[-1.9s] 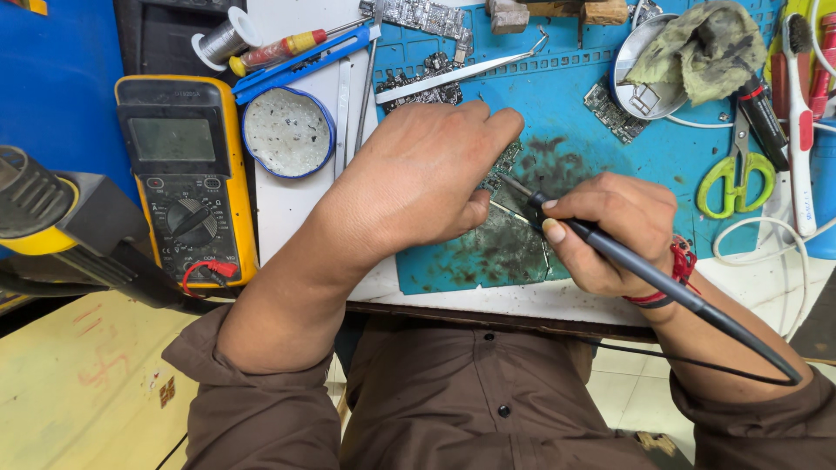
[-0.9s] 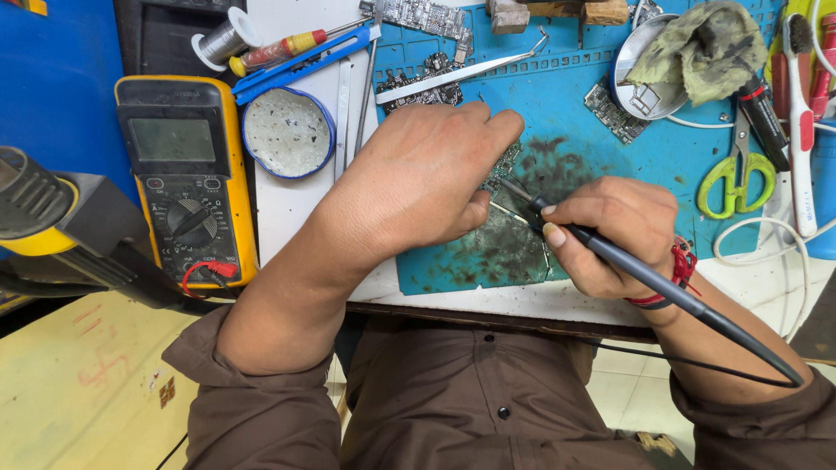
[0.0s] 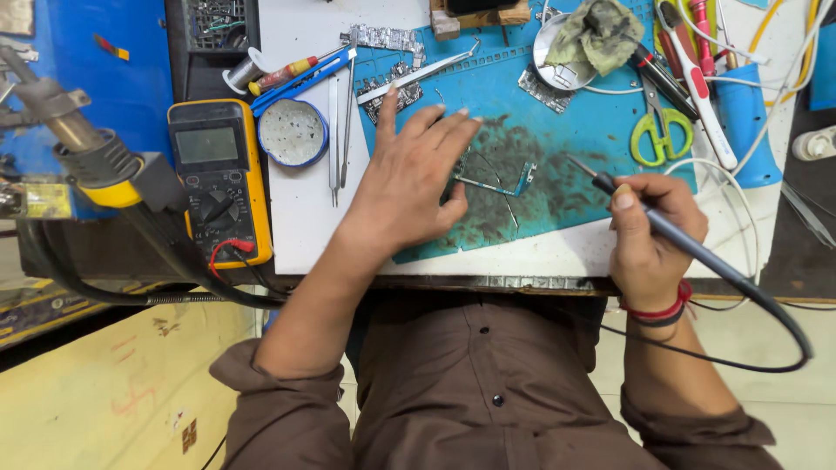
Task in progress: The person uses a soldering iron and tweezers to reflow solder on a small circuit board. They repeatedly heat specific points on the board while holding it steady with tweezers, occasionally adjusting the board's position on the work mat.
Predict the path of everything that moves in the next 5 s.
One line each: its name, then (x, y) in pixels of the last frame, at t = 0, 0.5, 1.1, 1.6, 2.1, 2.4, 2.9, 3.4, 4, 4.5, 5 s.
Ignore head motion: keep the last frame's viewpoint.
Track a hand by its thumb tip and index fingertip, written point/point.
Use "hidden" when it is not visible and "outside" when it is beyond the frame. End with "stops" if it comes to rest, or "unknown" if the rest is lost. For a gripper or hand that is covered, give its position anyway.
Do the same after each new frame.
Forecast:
dark grey soldering iron: (660, 223) (649, 281) (518, 275) (545, 248) (559, 246) (544, 245) (540, 240) (546, 239) (571, 226) (568, 218) (556, 210)
green L-shaped circuit board: (468, 176) (480, 196) (469, 196) (468, 178) (468, 178) (468, 178) (468, 178) (468, 178) (468, 178) (472, 169) (471, 164)
straight metal tweezers: (333, 138) (333, 138) (350, 140) (473, 205) (244, 170) (248, 137) (264, 131) (238, 155) (393, 177) (423, 195) (424, 200)
left hand: (461, 188)/(474, 117) (442, 189)/(409, 160) (347, 201)/(333, 188) (449, 265)/(454, 241) (281, 188)/(273, 171) (283, 150)/(273, 140) (299, 140)/(286, 131) (284, 144)/(272, 143) (428, 175)/(417, 171) (448, 169)/(439, 166) (450, 161)/(438, 159)
right hand: (623, 191)/(622, 190) (604, 239)/(608, 232) (481, 250)/(489, 221) (480, 225)/(512, 191) (520, 222)/(542, 200) (506, 217)/(525, 197) (501, 209)/(516, 193) (511, 216)/(526, 193) (518, 199)/(533, 182) (518, 184)/(525, 184) (506, 179)/(513, 178)

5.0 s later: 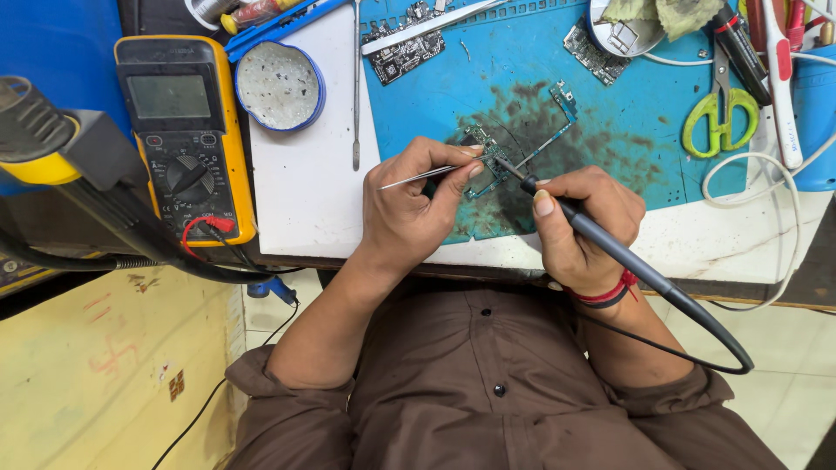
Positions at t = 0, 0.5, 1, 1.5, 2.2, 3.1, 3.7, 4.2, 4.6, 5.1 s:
dark grey soldering iron: (598, 235) (595, 238) (593, 241) (590, 243) (588, 244) (589, 243) (542, 222) (570, 211) (587, 256) (584, 254)
right hand: (542, 190)/(550, 189) (538, 193)/(547, 191) (534, 193)/(541, 193) (531, 195)/(540, 194) (531, 195)/(538, 196) (534, 194)/(541, 194) (513, 179)/(521, 157) (526, 196)/(570, 155) (533, 208)/(541, 204) (528, 202)/(539, 201)

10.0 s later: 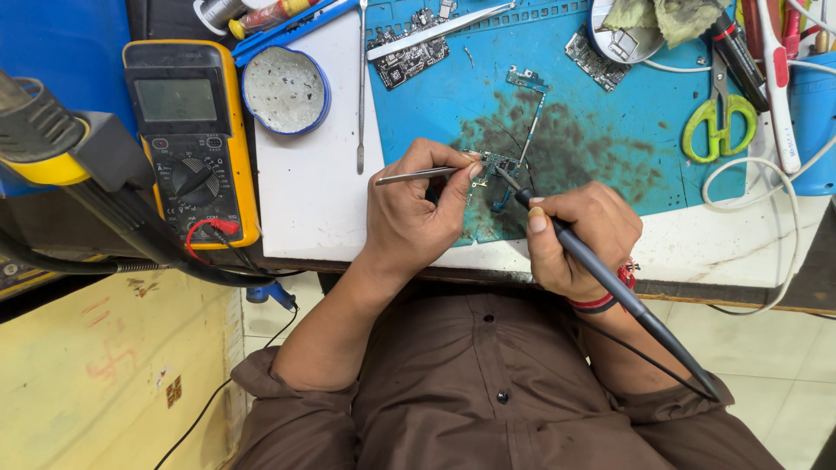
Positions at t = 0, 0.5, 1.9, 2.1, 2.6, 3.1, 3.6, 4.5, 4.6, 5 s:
dark grey soldering iron: (585, 257) (586, 256) (583, 256) (583, 255) (584, 255) (567, 248) (509, 258) (501, 256) (497, 260) (489, 258)
green L-shaped circuit board: (499, 167) (499, 167) (498, 167) (498, 166) (499, 166) (496, 200) (463, 210) (460, 201) (453, 202) (450, 202)
straight metal tweezers: (428, 174) (428, 174) (427, 173) (427, 173) (428, 173) (411, 188) (383, 208) (368, 194) stops
left hand: (474, 163)/(461, 163) (475, 162)/(461, 162) (475, 164)/(460, 163) (475, 165)/(459, 164) (475, 161)/(461, 163) (460, 183)/(448, 184) (432, 203)/(419, 200) (416, 190)/(407, 183) stops
right hand: (535, 205)/(543, 208) (535, 205)/(543, 208) (532, 203)/(541, 205) (533, 202)/(543, 204) (534, 204)/(543, 205) (545, 205)/(545, 187) (488, 236)/(484, 220) (475, 248)/(486, 221) (476, 243)/(483, 219) (474, 242)/(473, 227)

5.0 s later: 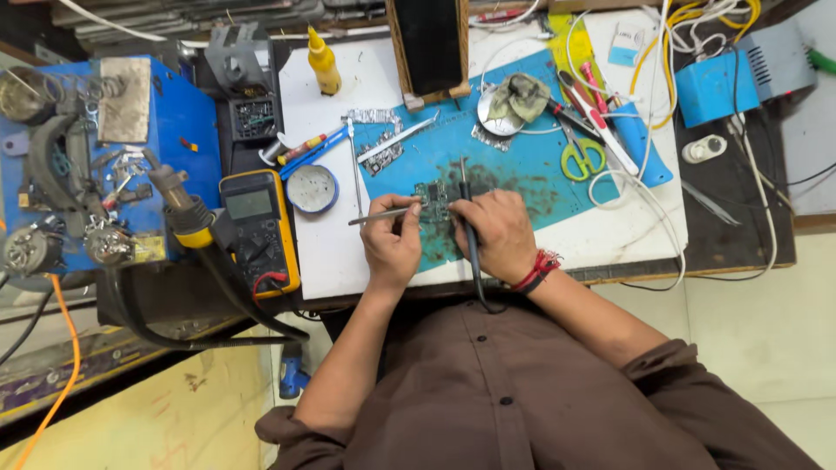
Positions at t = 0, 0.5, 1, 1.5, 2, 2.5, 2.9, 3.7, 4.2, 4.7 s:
dark grey soldering iron: (470, 230) (490, 237) (474, 219) (494, 226) (525, 228) (519, 235) (516, 237) stops
straight metal tweezers: (387, 214) (392, 213) (391, 213) (392, 213) (400, 210) stops
right hand: (459, 223)/(454, 210) (461, 222)/(471, 196) (454, 222)/(456, 180) (463, 220)/(485, 182) (486, 216)/(488, 209) (485, 220)/(488, 222) (481, 220)/(485, 222) stops

